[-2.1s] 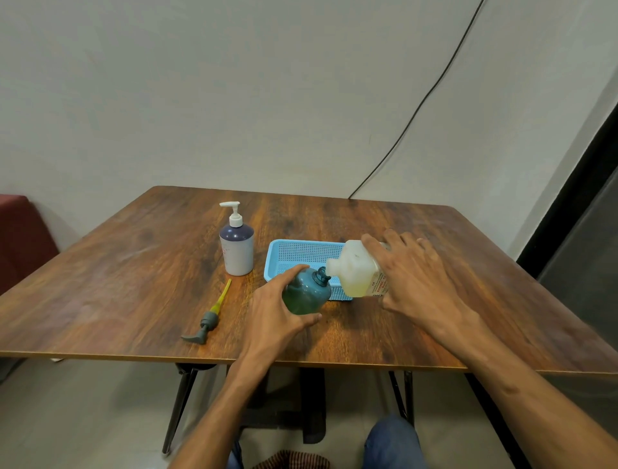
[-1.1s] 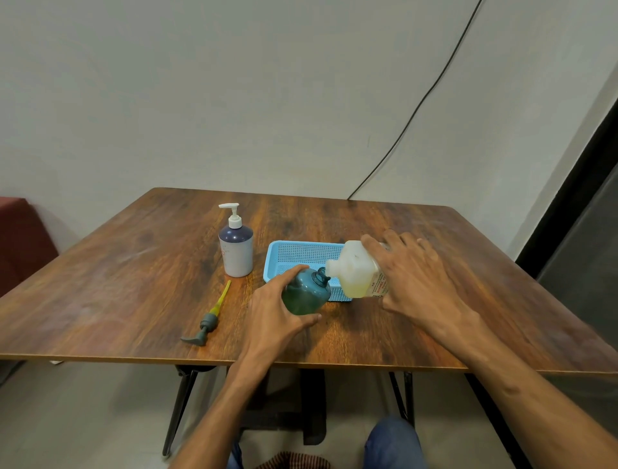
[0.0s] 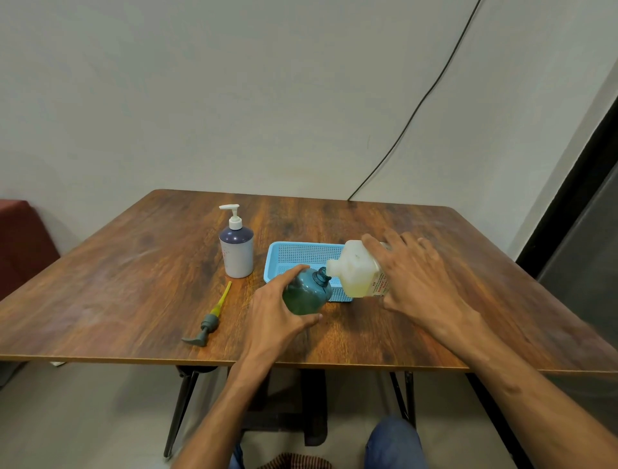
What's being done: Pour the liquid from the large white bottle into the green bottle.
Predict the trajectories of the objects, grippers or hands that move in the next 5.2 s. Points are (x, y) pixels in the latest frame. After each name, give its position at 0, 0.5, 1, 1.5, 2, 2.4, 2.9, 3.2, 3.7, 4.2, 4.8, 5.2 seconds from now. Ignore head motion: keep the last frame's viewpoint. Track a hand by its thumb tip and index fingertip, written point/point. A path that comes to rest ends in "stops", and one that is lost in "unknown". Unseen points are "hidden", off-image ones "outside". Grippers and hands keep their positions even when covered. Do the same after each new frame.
large white plastic bottle: (372, 270) (372, 270) (373, 270) (373, 270) (373, 269) (372, 269) (373, 268) (373, 268) (372, 270) (372, 270) (366, 276) (361, 283)
right hand: (377, 296)/(364, 235) (378, 296)/(365, 234) (377, 296)/(364, 234) (375, 295)/(363, 233) (375, 294)/(364, 233) (375, 293)/(363, 233) (376, 295)/(364, 233) (375, 294)/(364, 233) (374, 294)/(363, 233) (373, 294)/(362, 233) (367, 303)/(362, 238) (348, 311)/(359, 252)

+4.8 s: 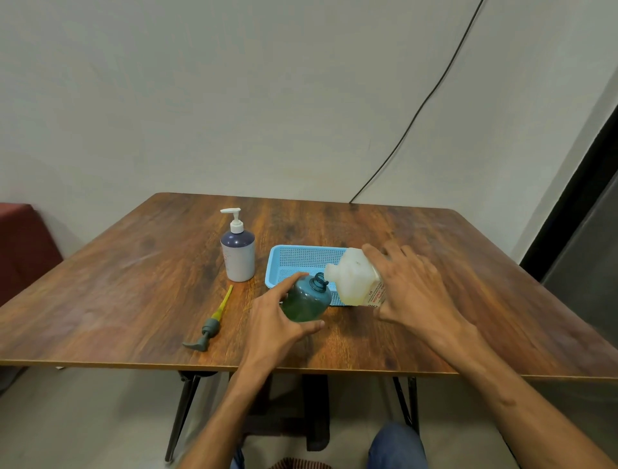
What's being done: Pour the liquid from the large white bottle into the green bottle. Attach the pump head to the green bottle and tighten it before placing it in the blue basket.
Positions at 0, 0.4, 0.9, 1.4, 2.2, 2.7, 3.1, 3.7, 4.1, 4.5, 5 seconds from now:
large white plastic bottle: (368, 280) (362, 288) (369, 299) (370, 303) stops
green translucent bottle: (304, 300) (297, 300) (280, 303) (280, 307) stops
dark green pump head with yellow tube: (211, 327) (211, 327) (211, 327) (211, 327) (211, 327) (211, 327) (211, 327) (203, 299) (214, 261) (235, 238) (252, 244)
left hand: (325, 322)/(304, 268) (316, 314)/(291, 267) (304, 314)/(276, 275) (306, 321)/(275, 280) (306, 336)/(267, 284) (252, 340)/(227, 310) (231, 332)/(207, 312) (217, 303)/(202, 289) (227, 267)/(217, 251) (249, 242)/(240, 231) (269, 251)/(259, 243)
right hand: (369, 308)/(363, 243) (350, 316)/(361, 257) (342, 315)/(371, 270) (340, 316)/(376, 274) (350, 322)/(397, 279) (315, 331)/(333, 313) (265, 330)/(302, 294) (259, 323)/(289, 292) stops

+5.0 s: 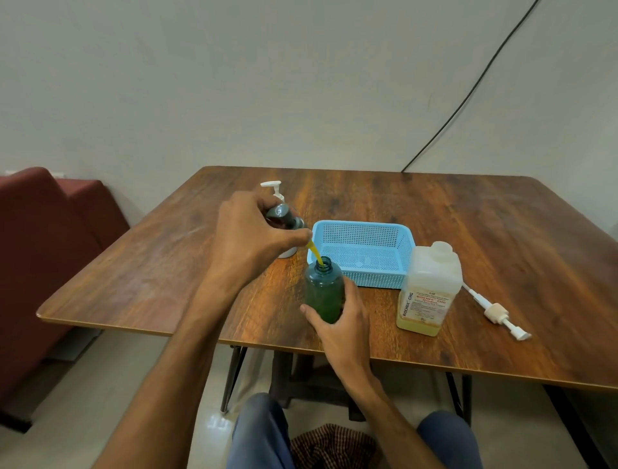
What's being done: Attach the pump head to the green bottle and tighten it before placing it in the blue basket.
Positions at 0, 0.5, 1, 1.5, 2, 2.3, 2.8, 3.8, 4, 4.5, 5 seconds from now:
dark green pump head with yellow tube: (292, 222) (322, 253) (322, 255) stops
left hand: (310, 230)/(299, 221) (336, 258)/(324, 247) (334, 262)/(324, 255) (323, 263)/(320, 237) (327, 260)/(326, 242) (328, 262)/(322, 243) (315, 264)/(324, 244) (336, 260)/(321, 245) (325, 263)/(330, 247) (334, 261)/(335, 245) (335, 262)/(322, 247)

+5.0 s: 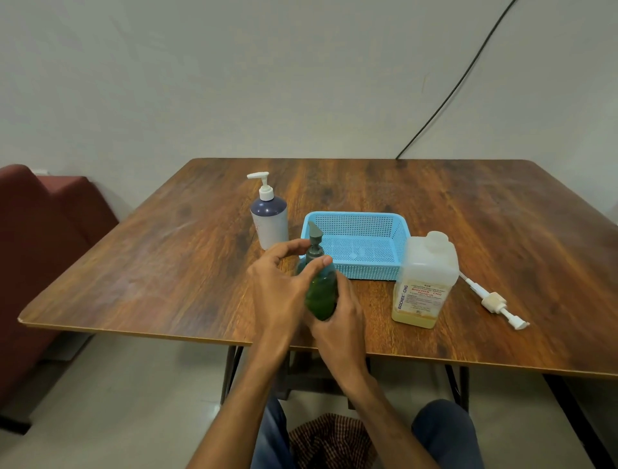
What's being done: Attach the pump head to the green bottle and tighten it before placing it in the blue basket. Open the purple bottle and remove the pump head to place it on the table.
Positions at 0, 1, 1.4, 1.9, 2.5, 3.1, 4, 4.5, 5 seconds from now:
green translucent bottle: (320, 288) (318, 287) (318, 287) (319, 287) (317, 287) (322, 218) (324, 234) stops
dark green pump head with yellow tube: (315, 251) (314, 251) (314, 251) (314, 252) (314, 251) (327, 179) (327, 204) stops
left hand: (326, 257)/(311, 241) (319, 261)/(321, 245) (321, 259)/(316, 242) (325, 255)/(313, 240) (318, 258)/(304, 231) (273, 242)/(271, 227) (262, 247)/(259, 231) (275, 230)/(241, 203) (284, 228)/(259, 200)
right hand: (295, 304)/(327, 267) (294, 303)/(327, 267) (295, 302)/(327, 266) (298, 302)/(327, 267) (285, 302)/(330, 260) (302, 225)/(328, 197) (309, 241)/(346, 211) (290, 256)/(296, 241) (295, 258)/(300, 243)

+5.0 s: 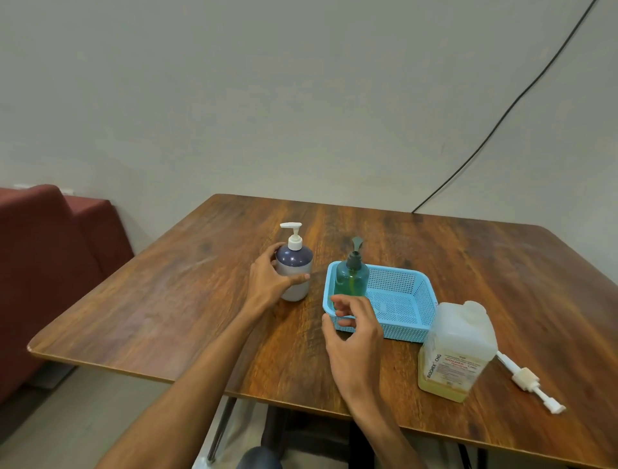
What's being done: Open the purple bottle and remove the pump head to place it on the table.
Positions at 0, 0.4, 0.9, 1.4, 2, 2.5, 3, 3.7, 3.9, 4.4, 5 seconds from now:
purple bottle with white label: (295, 274) (315, 318) (355, 354) stops
white pump head with thin tube: (295, 242) (314, 277) (357, 316) (361, 318) (367, 321) (366, 319) (366, 319) (366, 319) (366, 313) (286, 265) (290, 348)
left hand: (309, 277)/(285, 245) (334, 328)/(305, 277) (376, 372)/(347, 313) (377, 344)/(346, 299) (389, 324)/(366, 305) (371, 326)/(360, 303) (384, 326)/(365, 299) (366, 322)/(373, 298) (370, 319)/(360, 296) (290, 268)/(271, 252) (300, 352)/(291, 342)
right hand: (324, 313)/(331, 298) (350, 343)/(360, 314) (337, 388)/(375, 327) (335, 372)/(370, 324) (334, 371)/(371, 325) (332, 370)/(372, 325) (333, 372)/(369, 326) (330, 371)/(369, 326) (332, 372)/(369, 326) stops

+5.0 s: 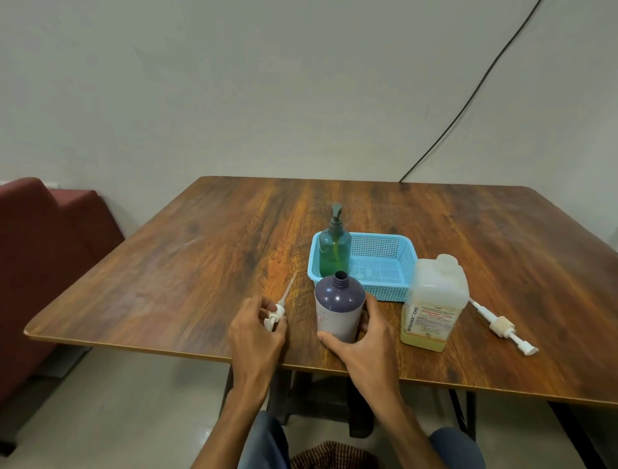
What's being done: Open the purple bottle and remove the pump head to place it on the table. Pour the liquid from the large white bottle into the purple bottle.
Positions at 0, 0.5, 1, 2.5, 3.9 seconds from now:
large white plastic bottle: (435, 304) (435, 304) (435, 304) (428, 282) (435, 276)
purple bottle with white label: (339, 308) (339, 310) (340, 312) (358, 308) (363, 308)
white pump head with thin tube: (276, 313) (277, 313) (293, 320) stops
left hand: (287, 317)/(277, 308) (295, 321)/(272, 300) (330, 315)/(302, 287) (386, 326)/(341, 274) (389, 326)/(345, 272)
right hand: (315, 335)/(352, 288) (311, 338)/(358, 285) (417, 318)/(447, 308) (420, 316)/(433, 251) (450, 313)/(438, 247)

